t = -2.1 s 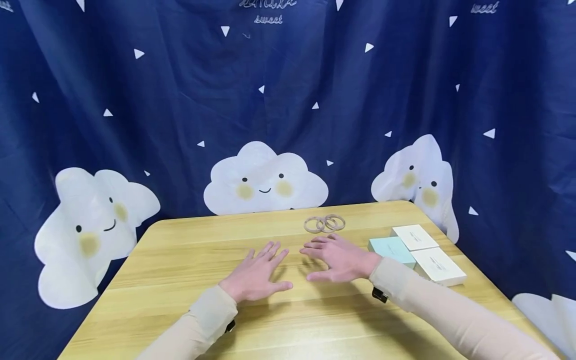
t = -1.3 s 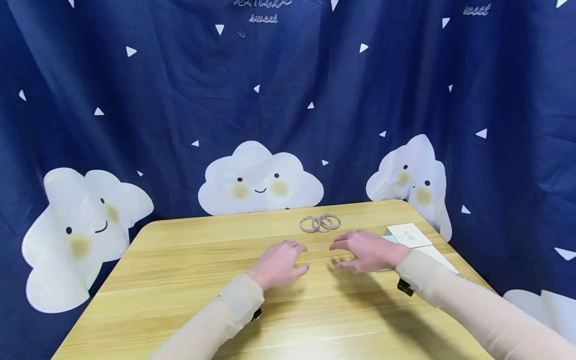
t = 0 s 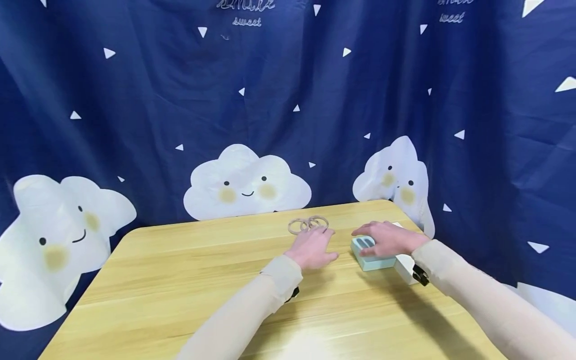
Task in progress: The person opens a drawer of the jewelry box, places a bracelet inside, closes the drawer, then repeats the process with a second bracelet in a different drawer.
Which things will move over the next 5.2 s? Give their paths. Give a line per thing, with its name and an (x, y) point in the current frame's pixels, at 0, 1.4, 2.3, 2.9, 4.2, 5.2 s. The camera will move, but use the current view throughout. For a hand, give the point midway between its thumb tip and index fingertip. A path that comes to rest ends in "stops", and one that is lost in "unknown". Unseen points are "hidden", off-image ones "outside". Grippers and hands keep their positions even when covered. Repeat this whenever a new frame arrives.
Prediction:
mint green jewelry box with drawer: (373, 253) (380, 251) (380, 250) (378, 251) (344, 253) (314, 260)
left hand: (335, 243) (364, 248) (368, 250) (366, 251) (338, 248) (311, 253)
right hand: (356, 246) (369, 249) (373, 251) (371, 249) (343, 250) (314, 254)

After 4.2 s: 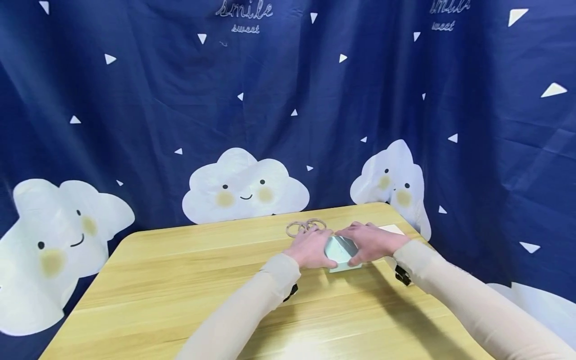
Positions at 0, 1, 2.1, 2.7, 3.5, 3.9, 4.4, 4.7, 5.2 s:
mint green jewelry box with drawer: (341, 252) (314, 257) (285, 265) (274, 268) (267, 269) stops
left hand: (336, 250) (309, 254) (278, 262) (267, 267) (259, 267) (256, 267) (256, 267) (260, 264) (259, 252)
right hand: (341, 251) (312, 256) (284, 264) (273, 267) (266, 269) (262, 269) (265, 267) (265, 267) (269, 264)

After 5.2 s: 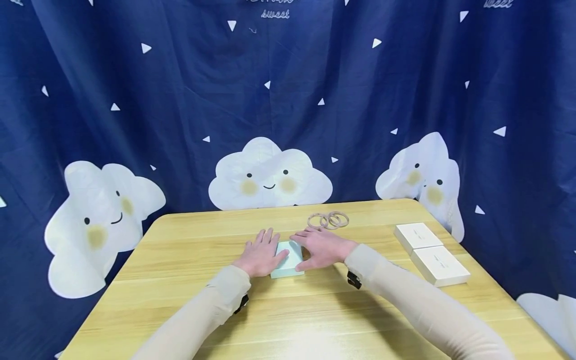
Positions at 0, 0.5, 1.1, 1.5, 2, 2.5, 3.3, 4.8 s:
right hand: (291, 254) (298, 253) (303, 254) (305, 254) unknown

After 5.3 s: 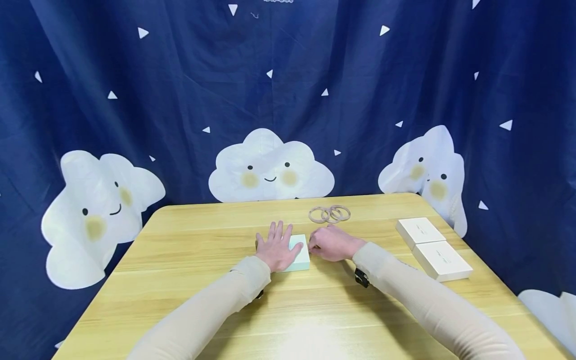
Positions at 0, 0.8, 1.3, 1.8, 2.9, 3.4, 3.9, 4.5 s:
right hand: (314, 254) (312, 254) (314, 253) (331, 252) (335, 250) (334, 249) (333, 228) (330, 217)

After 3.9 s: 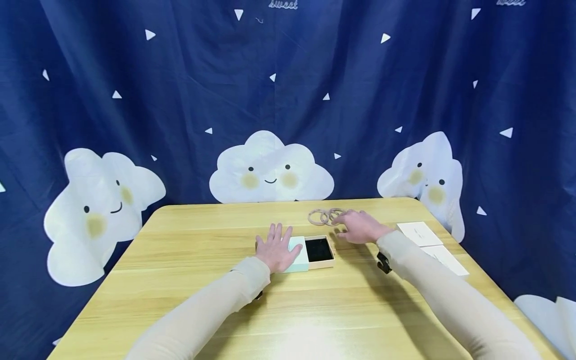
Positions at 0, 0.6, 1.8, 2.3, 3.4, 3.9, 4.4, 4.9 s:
silver-pink bangle bracelet: (337, 214) (337, 214) (336, 213) (336, 213) (336, 212) (333, 217) (331, 225) (327, 233)
right hand: (333, 230) (330, 219) (330, 213) (331, 213) (330, 215) (328, 219) (324, 228) (319, 238)

